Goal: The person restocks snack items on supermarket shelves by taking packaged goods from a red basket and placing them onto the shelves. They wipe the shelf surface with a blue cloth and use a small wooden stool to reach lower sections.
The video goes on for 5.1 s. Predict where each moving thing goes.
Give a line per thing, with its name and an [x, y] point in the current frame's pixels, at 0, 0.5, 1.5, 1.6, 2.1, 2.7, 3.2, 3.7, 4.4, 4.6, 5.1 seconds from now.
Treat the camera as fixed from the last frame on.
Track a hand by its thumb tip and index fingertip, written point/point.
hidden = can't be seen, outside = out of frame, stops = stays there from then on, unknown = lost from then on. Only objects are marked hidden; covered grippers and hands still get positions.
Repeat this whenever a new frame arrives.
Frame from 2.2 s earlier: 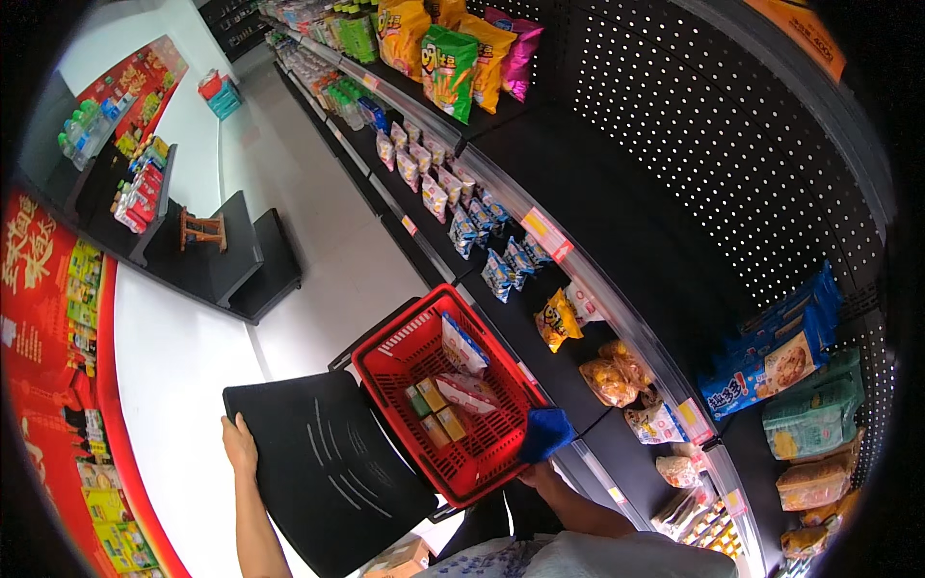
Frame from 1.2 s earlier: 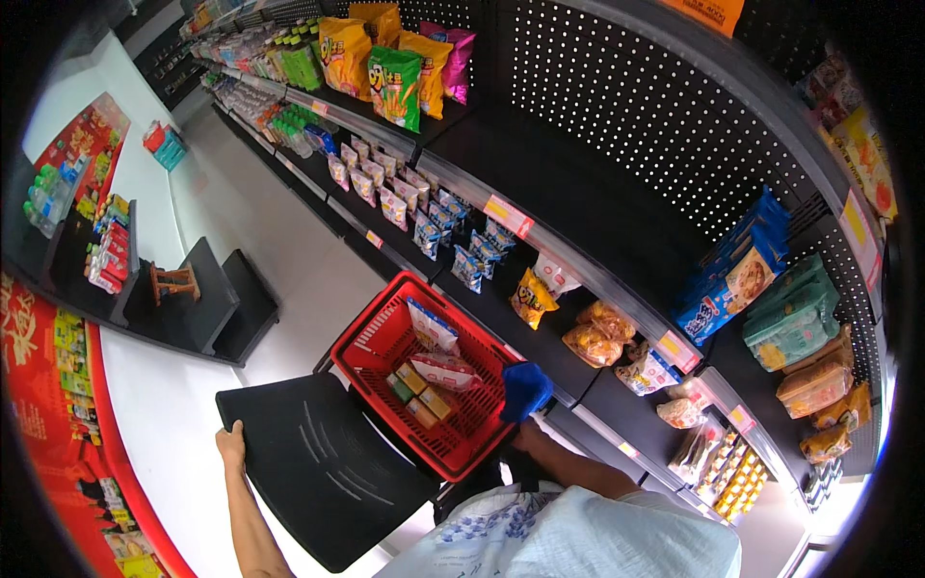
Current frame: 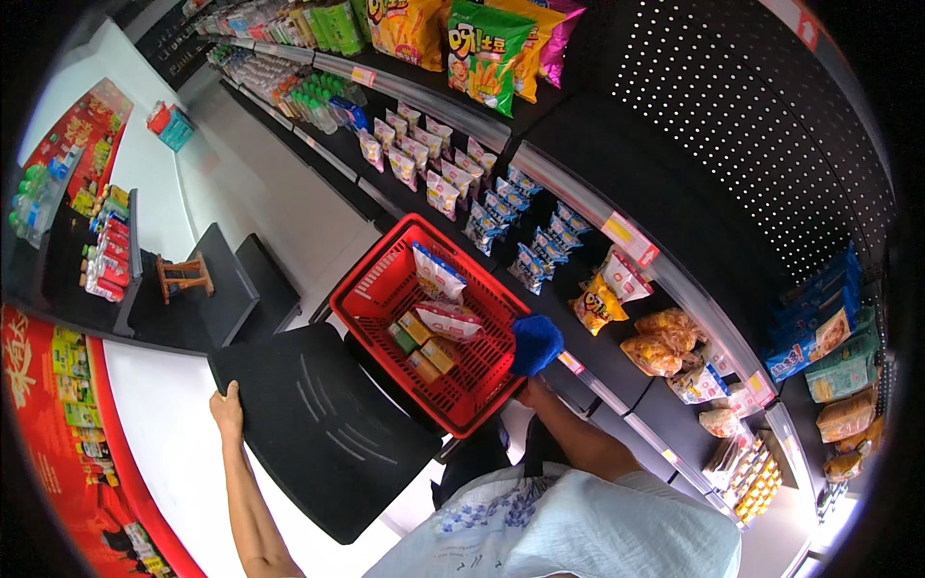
black office chair: [332, 422] [326, 403] [329, 379] stops
yellow snack box: [438, 355] [438, 355] [438, 355] [438, 355] [444, 365] [443, 364] [447, 360] [474, 370] [662, 276] [716, 253] [728, 236]
left hand: [232, 382]/[235, 389] [229, 375]/[210, 370] [439, 351]/[432, 338] [441, 363]/[429, 349] [455, 371]/[426, 348] [451, 370]/[422, 342] [457, 364]/[438, 341] [446, 377]/[442, 333] [661, 325]/[651, 267] [702, 278]/[705, 237] [714, 223]/[713, 204]
right hand: [523, 355]/[508, 361] [526, 363]/[517, 363] [559, 421]/[553, 426] [561, 418]/[556, 423] [573, 429]/[569, 433] [574, 427]/[570, 433] [573, 422]/[569, 427] [563, 362]/[551, 361] [716, 328]/[714, 292] [743, 301]/[759, 277] [747, 257]/[758, 247]

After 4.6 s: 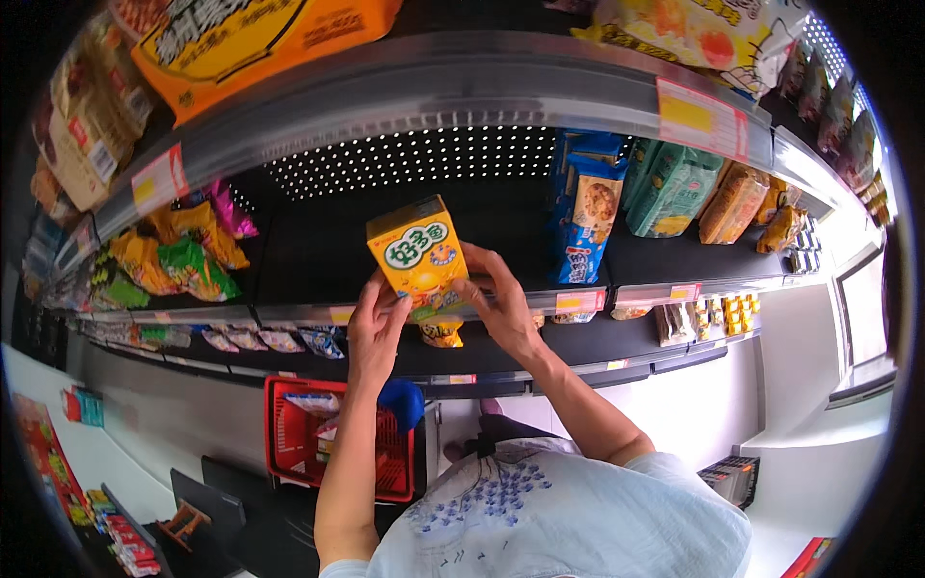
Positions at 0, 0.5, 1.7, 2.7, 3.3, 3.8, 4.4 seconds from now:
yellow snack box: [421, 260] [457, 208] [455, 179] stops
yellow snack box: hidden hidden hidden [339, 446] [321, 465] [345, 386] [375, 224]
left hand: [407, 302]/[390, 268] [433, 215]/[424, 198] [350, 384]/[338, 371] [357, 443]/[331, 437] [318, 477]/[293, 454] [299, 401]/[300, 327] [372, 250]/[365, 232]
right hand: [456, 285]/[460, 248] [479, 212]/[485, 192] [423, 299]/[413, 268] [430, 305]/[421, 273] [414, 310]/[410, 278] [379, 375]/[387, 357] [469, 231]/[486, 198]

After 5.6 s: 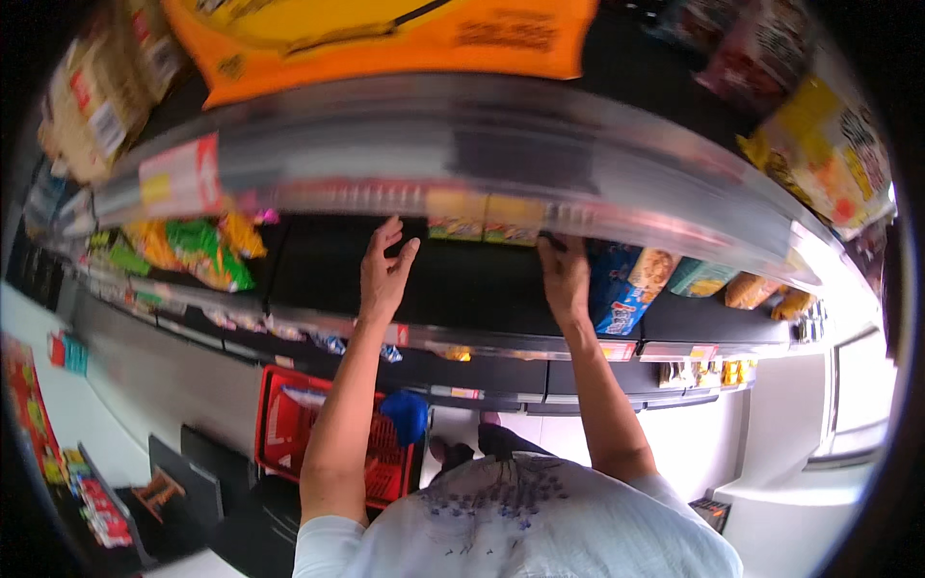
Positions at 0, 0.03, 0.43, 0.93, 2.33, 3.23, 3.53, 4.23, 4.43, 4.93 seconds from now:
orange snack box: [356, 464] [356, 464] [356, 464] [357, 459] [415, 373] [511, 254] [513, 247] [518, 230] stops
left hand: [414, 242]/[397, 221] [405, 256]/[389, 235] [383, 459]/[377, 457] [364, 455]/[356, 467] [388, 400]/[367, 363] [485, 258]/[478, 236] [491, 252]/[483, 229] [361, 429]/[350, 422] [343, 460]/[328, 459] [325, 442]/[314, 449]
right hand: [544, 247]/[553, 224] [543, 251]/[553, 226] [459, 391]/[445, 373] [436, 442]/[418, 427] [445, 405]/[445, 362] [527, 266]/[544, 242] [528, 265]/[546, 239] [486, 388]/[479, 368] [450, 427]/[438, 411] [449, 451]/[435, 435]

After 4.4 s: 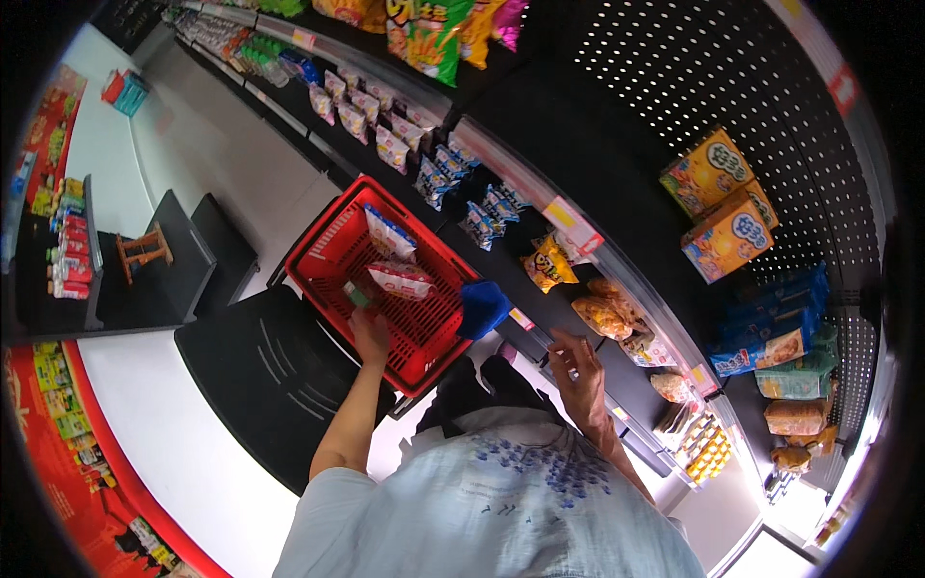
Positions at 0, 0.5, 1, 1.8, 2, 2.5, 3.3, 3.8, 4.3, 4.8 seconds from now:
orange snack box: [727, 240] [727, 240] [727, 240] [727, 240] [727, 240] [727, 240] [708, 253] [728, 242] stops
green snack box: [357, 296] [357, 286] [360, 286] [507, 317] [574, 289] [682, 205] [670, 207] [697, 197] stops
left hand: [381, 313]/[365, 304] [365, 284]/[347, 284] [356, 287]/[337, 270] [465, 293]/[460, 252] [532, 302]/[527, 258] [650, 195]/[650, 167] [642, 180]/[645, 159] [609, 182]/[603, 150] [360, 281]/[359, 273] [397, 287]/[398, 271]
right hand: [557, 354]/[559, 332] [531, 374]/[531, 351] [517, 372]/[514, 348] [530, 343]/[532, 300] [583, 328]/[593, 289] [703, 297]/[724, 281] [708, 277]/[728, 271] [715, 295]/[738, 280] [571, 325]/[570, 305] [512, 343]/[510, 325]

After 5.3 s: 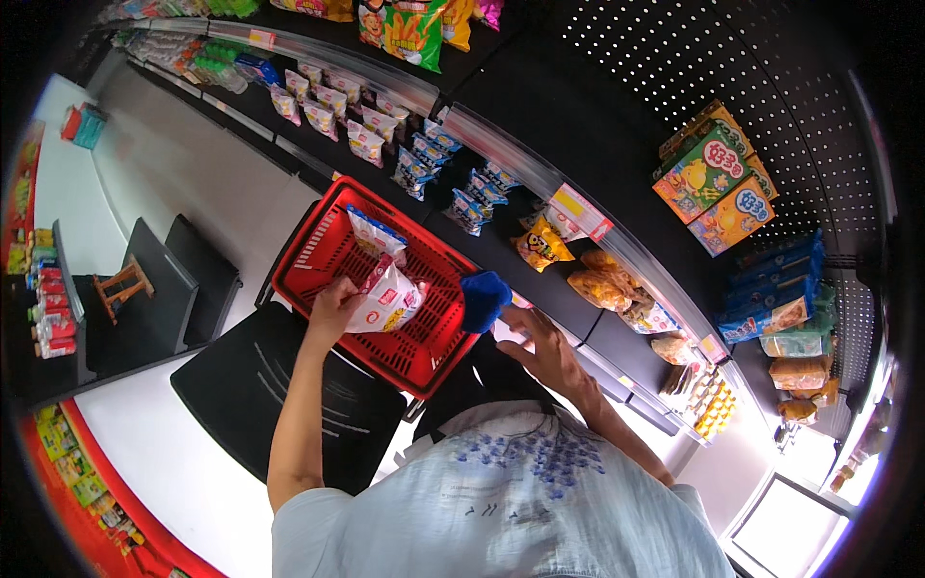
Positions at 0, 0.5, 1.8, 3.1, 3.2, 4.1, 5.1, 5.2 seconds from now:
white snack bag with red trim: [384, 296] [461, 306] [593, 81] [620, 43] stops
white snack bag with blue trim: [376, 236] [376, 236] [376, 236] [377, 237] [378, 235] [356, 274] [584, 95] [601, 83]
left hand: [363, 299]/[353, 297] [406, 274]/[387, 268] [567, 88]/[562, 43] [387, 252]/[376, 254] [390, 239]/[375, 241] [338, 281]/[337, 276] [638, 52]/[614, 74] [648, 36]/[630, 68]
right hand: [504, 346]/[508, 310] [484, 367]/[473, 264] [591, 92]/[608, 75] [555, 197]/[564, 153] [558, 198]/[567, 155] [559, 195]/[564, 151] [558, 174]/[630, 109] [572, 152]/[631, 104]

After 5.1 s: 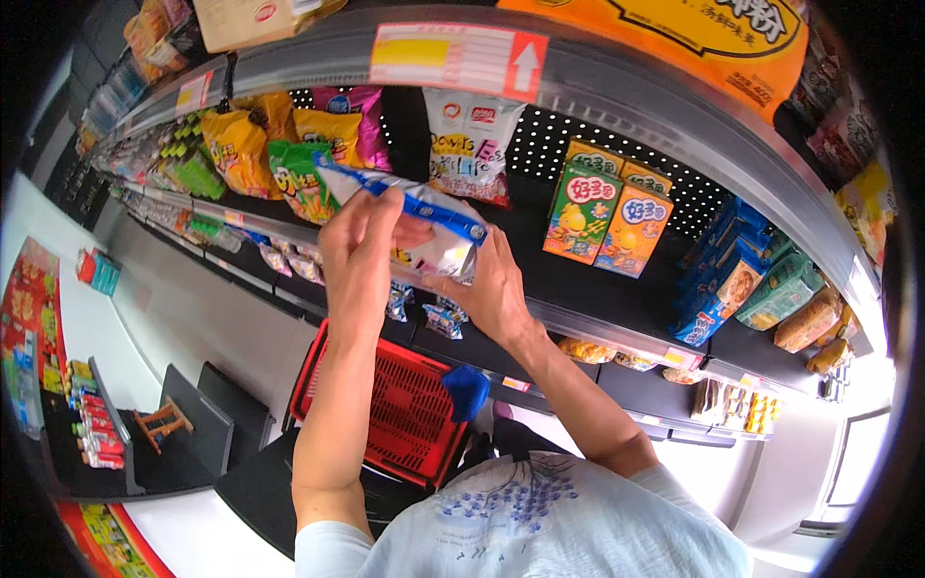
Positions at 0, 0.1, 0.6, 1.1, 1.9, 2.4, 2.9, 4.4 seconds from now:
black office chair: [275, 491] [275, 491] [275, 491] [275, 491] [275, 491] [311, 504] [312, 503] [255, 492]
red shopping basket: [383, 405] [383, 405] [383, 405] [383, 405] [383, 405] [383, 405] [376, 403] [311, 385]
blue cloth: [465, 392] [465, 392] [465, 392] [465, 392] [465, 392] [465, 392] [462, 392] [389, 368]
white snack bag with blue trim: [412, 224] [436, 200] [457, 183] [453, 181] [466, 169] stops
left hand: [398, 191]/[405, 208] [424, 159]/[430, 187] [408, 208]/[388, 189] [434, 214]/[405, 190] [247, 472]/[225, 461] [250, 510]/[232, 508] [241, 508]/[226, 504] [195, 502]/[197, 506]
right hand: [437, 281]/[470, 206] [450, 257]/[483, 196] [473, 239]/[497, 202] [472, 237]/[495, 201] [490, 403]/[493, 401] [490, 406]/[489, 415] [468, 407]/[464, 415] [401, 380]/[399, 390]

